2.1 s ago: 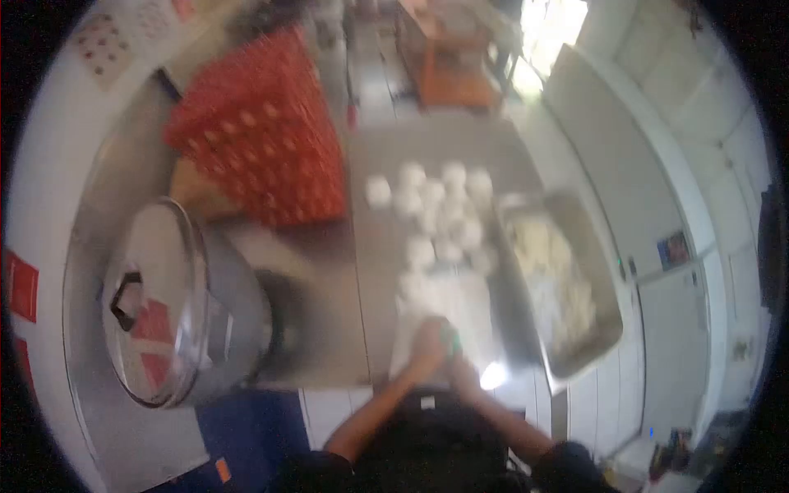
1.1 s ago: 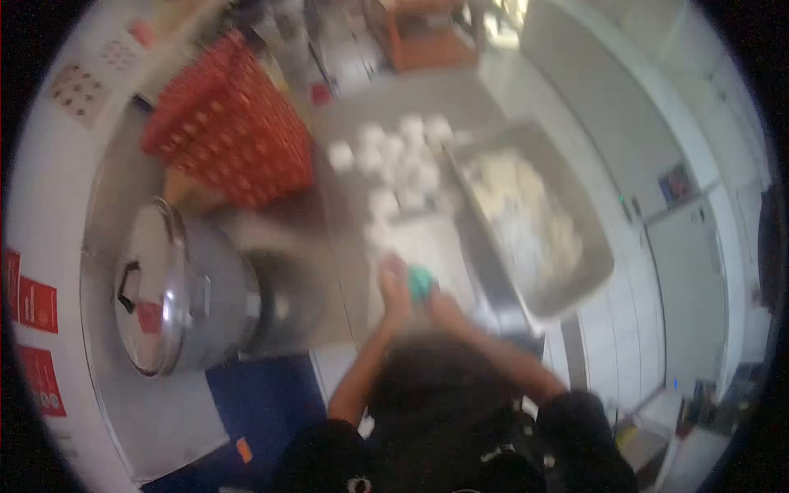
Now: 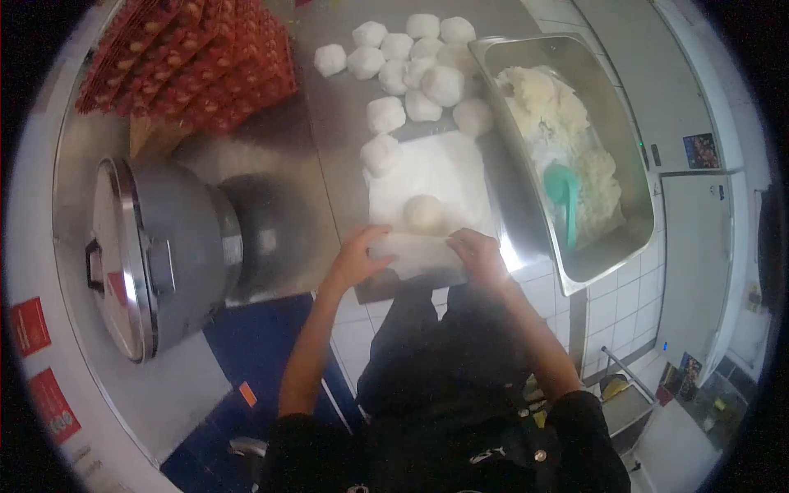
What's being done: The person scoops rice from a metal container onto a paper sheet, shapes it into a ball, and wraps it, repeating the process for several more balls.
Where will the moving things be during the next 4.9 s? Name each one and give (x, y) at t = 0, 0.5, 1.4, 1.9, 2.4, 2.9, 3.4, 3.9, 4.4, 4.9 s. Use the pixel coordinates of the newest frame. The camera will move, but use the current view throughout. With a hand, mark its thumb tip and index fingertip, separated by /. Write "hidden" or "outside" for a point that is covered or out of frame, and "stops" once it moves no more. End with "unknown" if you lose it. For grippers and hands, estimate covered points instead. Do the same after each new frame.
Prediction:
white paper sheet: (425, 210) (427, 195) (429, 210) (427, 203) (429, 202) (425, 186) (433, 186) (436, 199) stops
left hand: (388, 249)/(387, 238) (396, 212)/(387, 197) (396, 275)/(403, 259) (381, 253)/(384, 252) (378, 256)/(383, 250) (387, 209)/(382, 203) (410, 210)/(403, 193) (423, 250)/(424, 242) (437, 269)/(433, 222) (436, 281)/(432, 225)
right hand: (451, 245)/(452, 240) (454, 212)/(467, 205) (444, 286)/(440, 264) (444, 272)/(438, 264) (442, 266)/(440, 257) (455, 221)/(462, 220) (455, 215)/(466, 209) (508, 232)/(506, 231) (474, 242)/(473, 254) (463, 192)/(463, 175)

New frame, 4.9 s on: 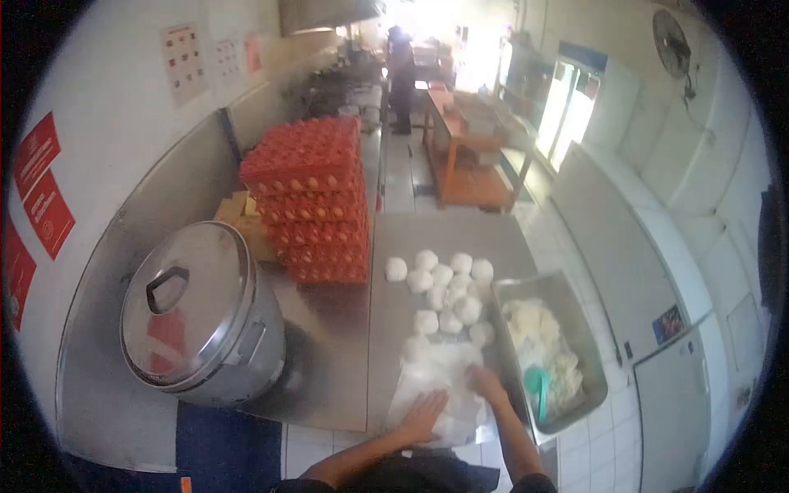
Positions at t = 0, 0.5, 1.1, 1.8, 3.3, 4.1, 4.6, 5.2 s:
white paper sheet: (441, 389) (437, 393) (436, 392) (438, 393) (439, 395) (437, 391) (438, 394) (426, 382)
right hand: (466, 382)/(467, 371) (423, 369)/(437, 358) (432, 375)/(433, 366) (444, 388)/(441, 380) (453, 413)/(455, 400) (455, 393)/(460, 389) (440, 400)/(450, 402) (427, 402)/(437, 392)

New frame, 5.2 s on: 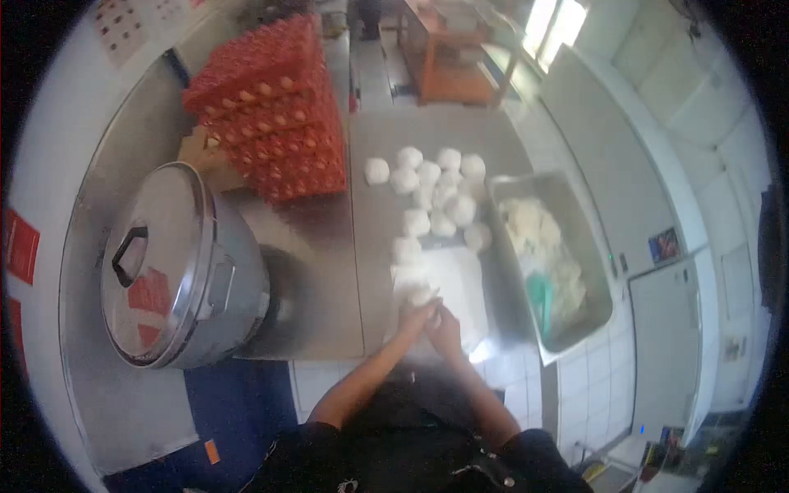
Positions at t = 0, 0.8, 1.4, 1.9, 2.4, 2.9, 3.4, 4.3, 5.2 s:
green plastic scoop: (539, 292) (539, 292) (539, 292) (544, 231) (509, 235) (511, 255) (537, 241) (532, 292) (523, 284)
rice ball: (422, 297) (446, 248) stops
left hand: (441, 304)/(427, 298) (424, 301)/(414, 289) (425, 312)/(421, 301) (430, 318)/(427, 307) (430, 312)/(426, 302) stops
right hand: (425, 320)/(435, 307) (443, 248)/(454, 257) (540, 308)/(551, 302) (551, 241)/(560, 242) (521, 246)/(523, 238) (524, 266)/(525, 267) (548, 246)/(549, 249) (542, 294)/(543, 304) (533, 288)/(535, 295)

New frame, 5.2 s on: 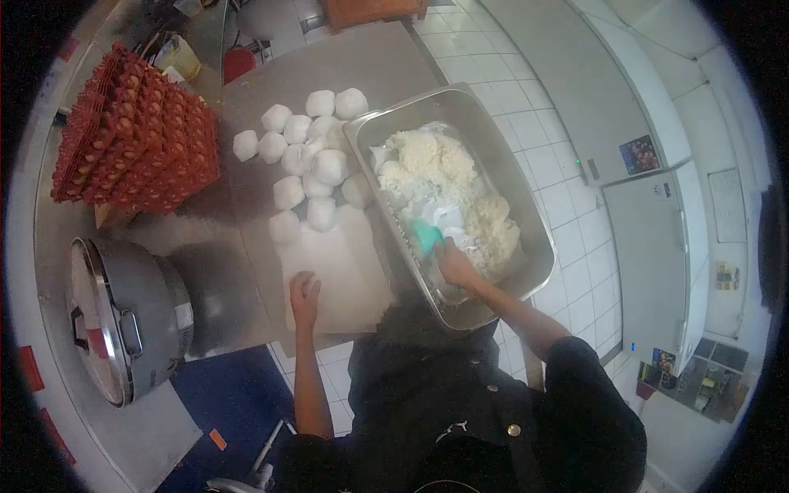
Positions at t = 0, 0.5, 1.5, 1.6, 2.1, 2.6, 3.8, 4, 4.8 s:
green plastic scoop: (425, 238) (453, 254) (327, 290) (329, 289) (328, 293) (444, 239) (423, 212) (390, 257) (325, 294)
rice ball: hidden (448, 255) hidden hidden hidden (328, 287) stops
left hand: (318, 284)/(312, 275) (319, 285)/(312, 275) (292, 280)/(291, 267) (291, 280)/(291, 267) (331, 267)/(324, 247) (290, 294)/(291, 284) (288, 299)/(286, 294) (289, 294)/(290, 288) (287, 302)/(289, 297)
right hand: (436, 244)/(445, 248) (471, 258)/(464, 272) (343, 306)/(348, 299) (346, 307)/(350, 300) (339, 310)/(348, 300) (455, 269)/(472, 255) (444, 225)/(442, 221) (423, 265)/(416, 257) (344, 313)/(350, 299)

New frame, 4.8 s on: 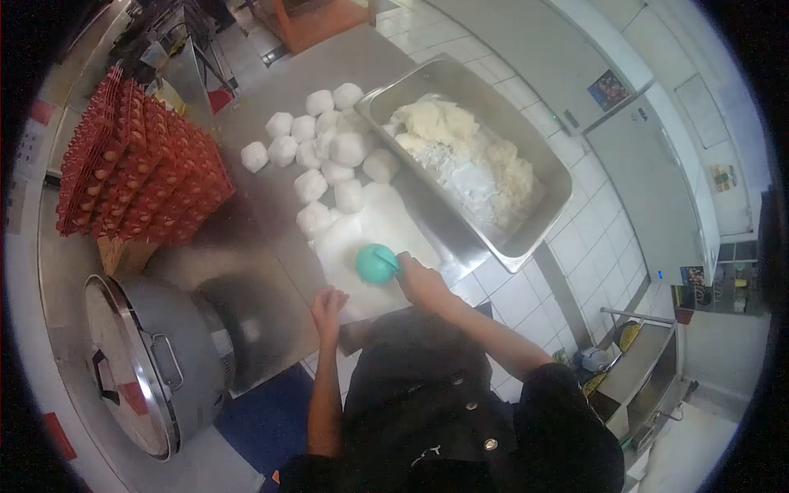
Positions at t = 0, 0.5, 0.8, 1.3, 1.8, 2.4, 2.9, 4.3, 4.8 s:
green plastic scoop: (377, 264) (422, 120) (411, 121) (423, 131) (396, 216) (369, 273) (360, 271) (384, 269) (409, 237)
left hand: (334, 294)/(334, 289) (331, 293)/(331, 288) (331, 291)/(330, 289) (332, 289)/(331, 289) (332, 288)/(332, 284) (338, 293)/(338, 287) (339, 294)/(337, 286) (356, 243)/(356, 241) (333, 321)/(326, 319)
right hand: (401, 277)/(404, 261) (433, 137)/(438, 133) (424, 142)/(428, 134) (435, 155)/(433, 161) (436, 229)/(425, 236) (408, 286)/(399, 269) (411, 277)/(393, 267) (402, 269)/(397, 257) (419, 227)/(425, 229)

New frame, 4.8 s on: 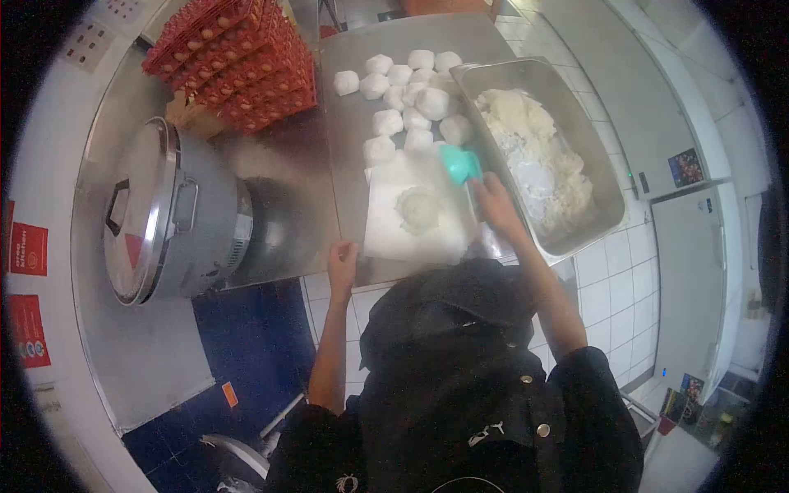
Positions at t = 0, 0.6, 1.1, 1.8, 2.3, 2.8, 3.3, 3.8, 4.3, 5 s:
green plastic scoop: (461, 165) (414, 210) (418, 205) (424, 197) (522, 134) (513, 167) stops
left hand: (355, 247)/(350, 243) (383, 222)/(371, 215) (441, 188)/(435, 193) (406, 208)/(397, 191) (375, 254)/(378, 240) (372, 233)/(377, 228) (387, 222)/(386, 207) (383, 198)/(382, 196) (419, 251)/(426, 212) (419, 255)/(425, 209)
right hand: (471, 182)/(476, 189) (445, 226)/(443, 214) (448, 249)/(446, 240) (441, 221)/(445, 206) (537, 174)/(551, 170) (444, 238)/(452, 211) (445, 226)/(448, 227) (448, 201)/(454, 206) (455, 190)/(463, 192) (452, 216)/(458, 217)

